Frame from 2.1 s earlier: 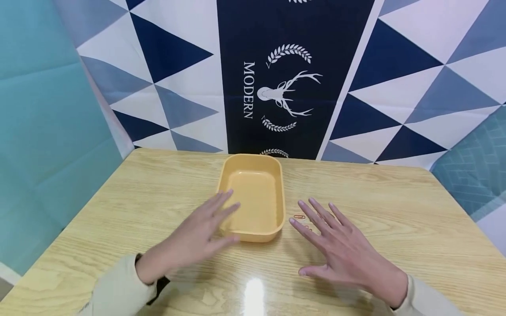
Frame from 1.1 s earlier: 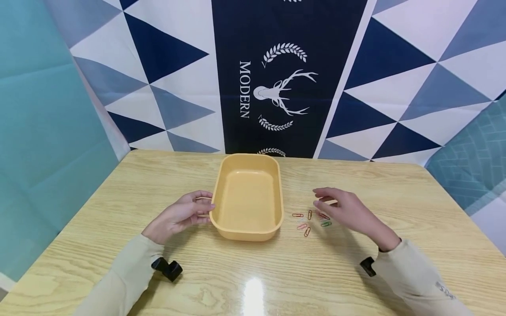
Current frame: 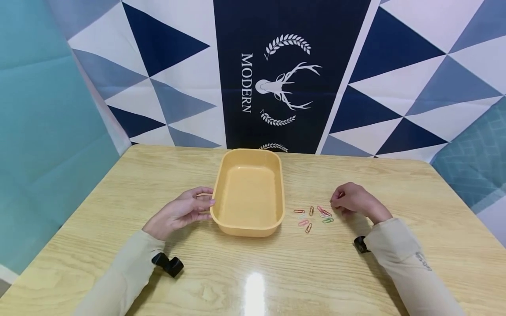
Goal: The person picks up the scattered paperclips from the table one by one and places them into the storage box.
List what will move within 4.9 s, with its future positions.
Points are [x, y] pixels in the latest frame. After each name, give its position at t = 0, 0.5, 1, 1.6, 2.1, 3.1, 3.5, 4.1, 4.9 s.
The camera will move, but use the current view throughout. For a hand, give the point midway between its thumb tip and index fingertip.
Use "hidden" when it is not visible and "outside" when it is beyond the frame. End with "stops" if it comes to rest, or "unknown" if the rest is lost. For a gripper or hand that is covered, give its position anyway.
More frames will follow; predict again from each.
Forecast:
red-brown paperclip: [333, 208] [308, 186] [272, 183] [260, 186] [259, 185] [248, 208] stops
right hand: [340, 205] [315, 184] [279, 180] [266, 184] [266, 183] [284, 170] [311, 174] [339, 190] [334, 201]

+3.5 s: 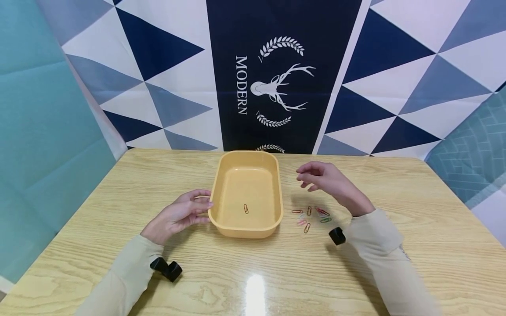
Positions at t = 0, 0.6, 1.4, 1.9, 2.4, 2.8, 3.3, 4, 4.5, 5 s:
pink paperclip: [319, 210] [319, 210] [319, 210] [318, 209] [320, 209] [321, 207] [322, 206] [324, 199] [318, 193] [305, 190]
right hand: [307, 174] [335, 189] [331, 200] [328, 211] [329, 209] [330, 206] [331, 205] [332, 197] [327, 190] [314, 185]

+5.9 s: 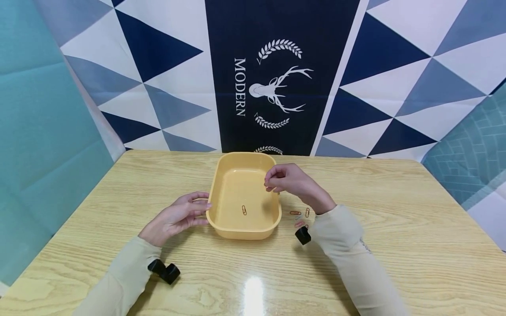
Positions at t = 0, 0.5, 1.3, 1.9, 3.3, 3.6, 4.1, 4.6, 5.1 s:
pink paperclip: [266, 187] [260, 187] [256, 211] stops
right hand: [274, 183] [267, 184] [268, 184] [281, 175] [332, 200] [332, 206] [331, 210] [333, 209] [331, 201]

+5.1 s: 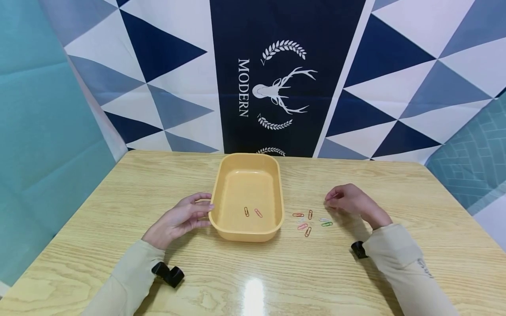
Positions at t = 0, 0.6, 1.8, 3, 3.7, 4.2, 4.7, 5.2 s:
red paperclip: [327, 205] [320, 197] [274, 197] [266, 215] stops
right hand: [334, 203] [326, 191] [279, 192] [278, 188] [291, 187] [310, 194] [329, 200] [331, 208]

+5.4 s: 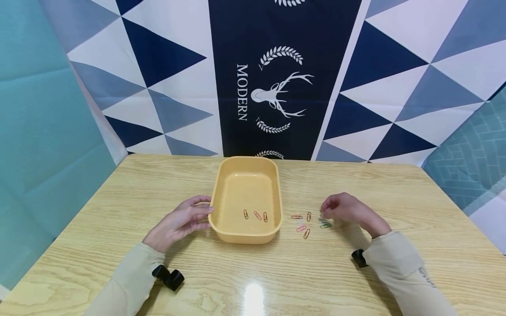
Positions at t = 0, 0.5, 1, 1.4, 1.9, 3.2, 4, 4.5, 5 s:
white paperclip: [323, 221] [323, 222] [324, 220] [325, 215] [319, 207] [265, 199] [259, 206] stops
right hand: [329, 214] [330, 221] [333, 218] [333, 211] [324, 203] [272, 194] [273, 193] stops

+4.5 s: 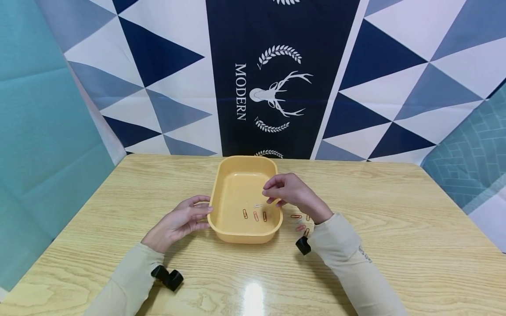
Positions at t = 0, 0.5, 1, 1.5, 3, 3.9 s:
right hand: [272, 192] [276, 192] [290, 192] [324, 205] [334, 227] [334, 219]

